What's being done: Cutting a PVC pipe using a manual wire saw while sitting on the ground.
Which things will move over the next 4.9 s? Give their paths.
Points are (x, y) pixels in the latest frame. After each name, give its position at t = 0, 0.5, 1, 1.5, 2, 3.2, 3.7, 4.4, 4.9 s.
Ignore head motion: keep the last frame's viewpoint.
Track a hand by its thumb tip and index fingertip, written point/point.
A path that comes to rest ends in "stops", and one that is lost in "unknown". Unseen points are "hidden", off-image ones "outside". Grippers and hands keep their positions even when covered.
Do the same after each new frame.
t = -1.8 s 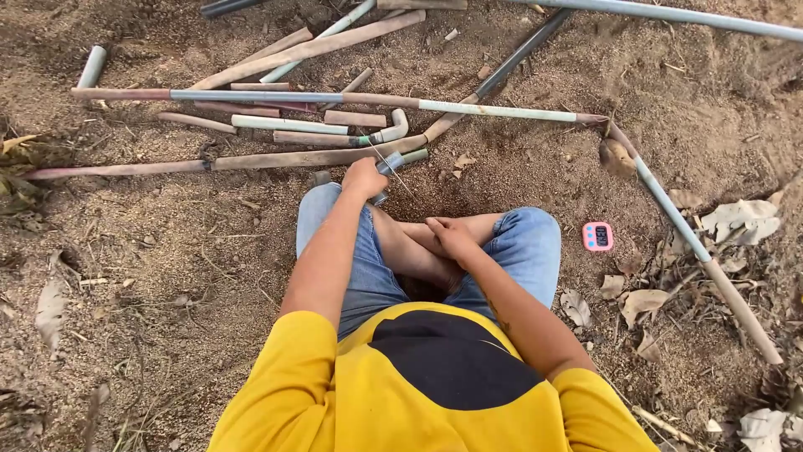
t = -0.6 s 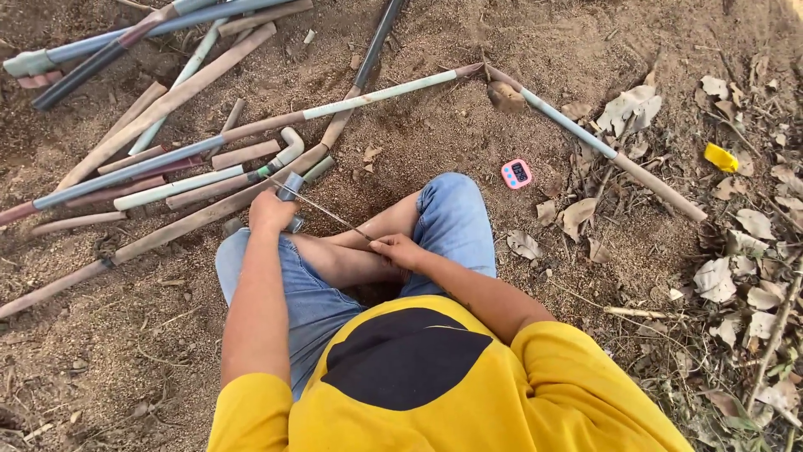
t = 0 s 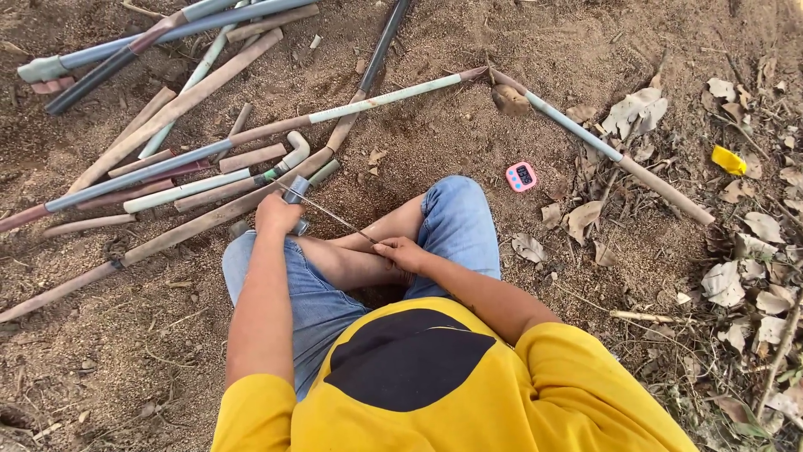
thin metal saw blade: (326, 212) (318, 208) (317, 203) (308, 198) (309, 199) (312, 201) (311, 201) (317, 205) (323, 209)
right hand: (375, 247)/(371, 250) (359, 234)/(355, 237) (371, 240)/(363, 243) (357, 231)/(360, 246) (358, 229)/(357, 230) (362, 231)/(358, 235) (358, 232)/(356, 233) (367, 236)/(367, 238) (367, 241)/(369, 242)

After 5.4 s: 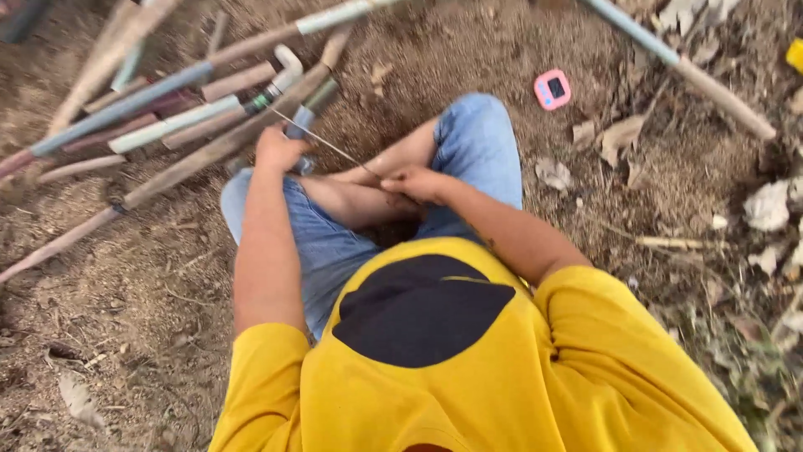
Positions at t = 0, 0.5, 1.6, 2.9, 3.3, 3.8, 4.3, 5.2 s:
thin metal saw blade: (327, 144) (324, 149) (343, 152) (317, 137) (334, 152) (318, 140) (319, 142) (336, 151)
right hand: (381, 184)/(382, 186) (379, 196)/(380, 195) (389, 196)/(392, 191) (363, 177)/(364, 175) (380, 194)/(379, 189) (368, 180)/(369, 174) (370, 181)/(371, 174) (384, 191)/(386, 186)

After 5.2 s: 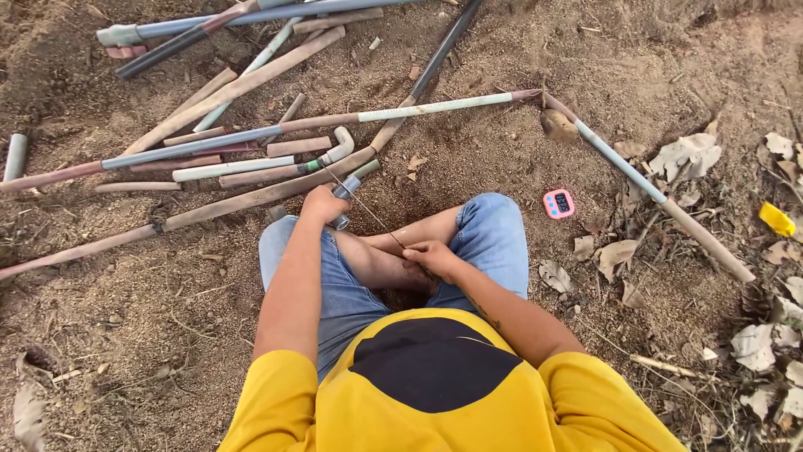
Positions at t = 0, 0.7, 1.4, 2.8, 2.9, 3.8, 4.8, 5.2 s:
thin metal saw blade: (366, 210) (351, 197) (357, 204) (358, 206) (359, 208) (346, 198) (356, 195) (363, 204)
right hand: (402, 252)/(402, 249) (389, 243)/(391, 237) (394, 245)/(393, 240) (393, 246)/(393, 239) (393, 246)/(393, 239) (389, 241)/(391, 238) (396, 239)/(396, 241) (406, 258)/(406, 258)

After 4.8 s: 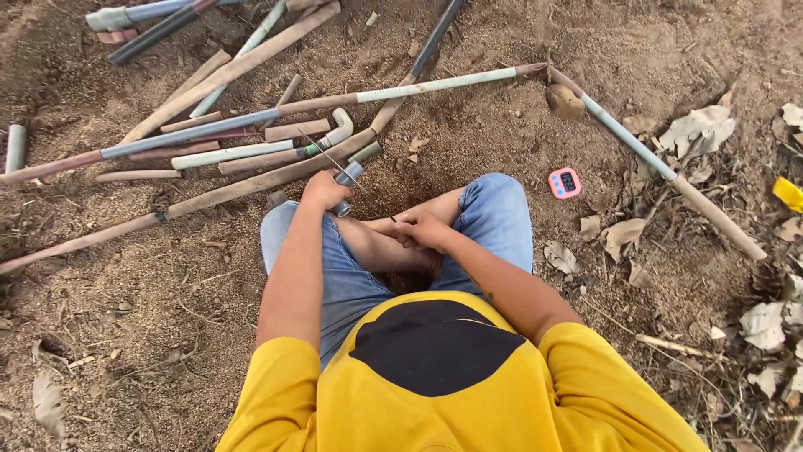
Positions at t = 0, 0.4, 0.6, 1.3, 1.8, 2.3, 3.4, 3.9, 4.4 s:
thin metal saw blade: (355, 182) (362, 191) (362, 194) (366, 195) (368, 196) (367, 188) (373, 178) (362, 187) (367, 194)
left hand: (351, 197)/(344, 182) (349, 193)/(341, 178) (347, 193)/(338, 179) (348, 193)/(340, 178) (349, 194)/(337, 178) (355, 190)/(346, 175) (357, 182)/(350, 171) (352, 198)/(346, 184) (352, 197)/(340, 182)
right hand: (396, 226)/(397, 228) (407, 245)/(407, 245) (401, 244)/(405, 238) (409, 240)/(410, 237) (410, 236)/(410, 243) (412, 241)/(413, 247) (419, 216)/(417, 236) (405, 225)/(405, 240) (406, 229)/(404, 245)

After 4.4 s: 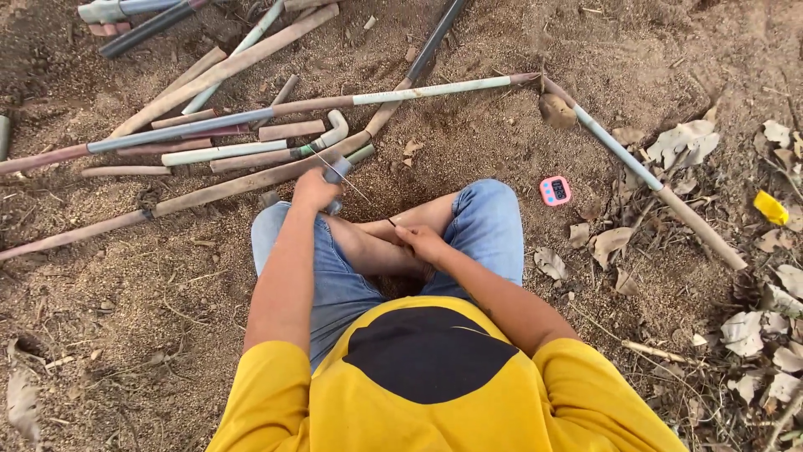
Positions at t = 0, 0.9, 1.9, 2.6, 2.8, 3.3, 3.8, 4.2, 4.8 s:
short blue-gray PVC pipe piece: (335, 176) (318, 169) (325, 170) (336, 179) (333, 172) (330, 169) (333, 174) (342, 183) (328, 178)
left hand: (341, 192)/(329, 177) (328, 181)/(313, 168) (333, 182)/(318, 166) (346, 193)/(334, 181) (342, 184)/(330, 174) (343, 183)/(329, 173) (343, 186)/(331, 178) (351, 200)/(339, 186) (336, 192)/(324, 180)

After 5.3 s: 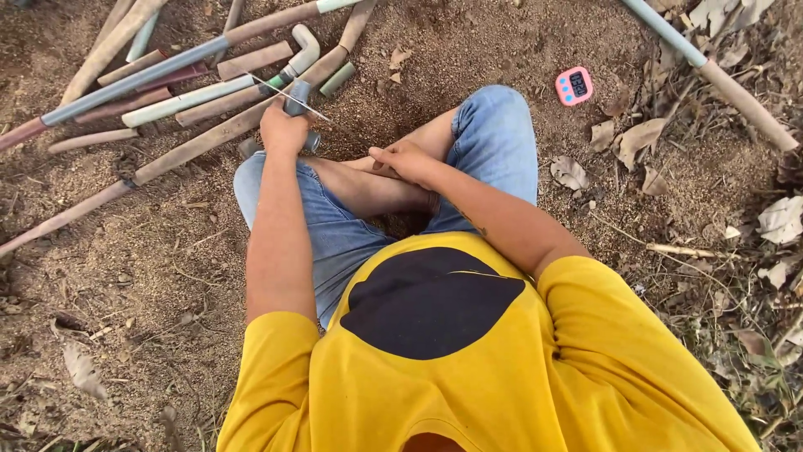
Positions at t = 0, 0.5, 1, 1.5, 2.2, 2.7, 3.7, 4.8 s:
short blue-gray PVC pipe piece: (296, 108) (298, 106) (299, 102) (300, 104) (282, 97) (292, 99) (295, 101) (307, 106)
right hand: (370, 151)/(374, 167) (379, 156)/(384, 172) (373, 146)/(376, 163) (373, 147)/(375, 165) (381, 158)/(384, 173) (380, 153)/(388, 174) (376, 152)/(385, 172) (383, 168)/(388, 184)

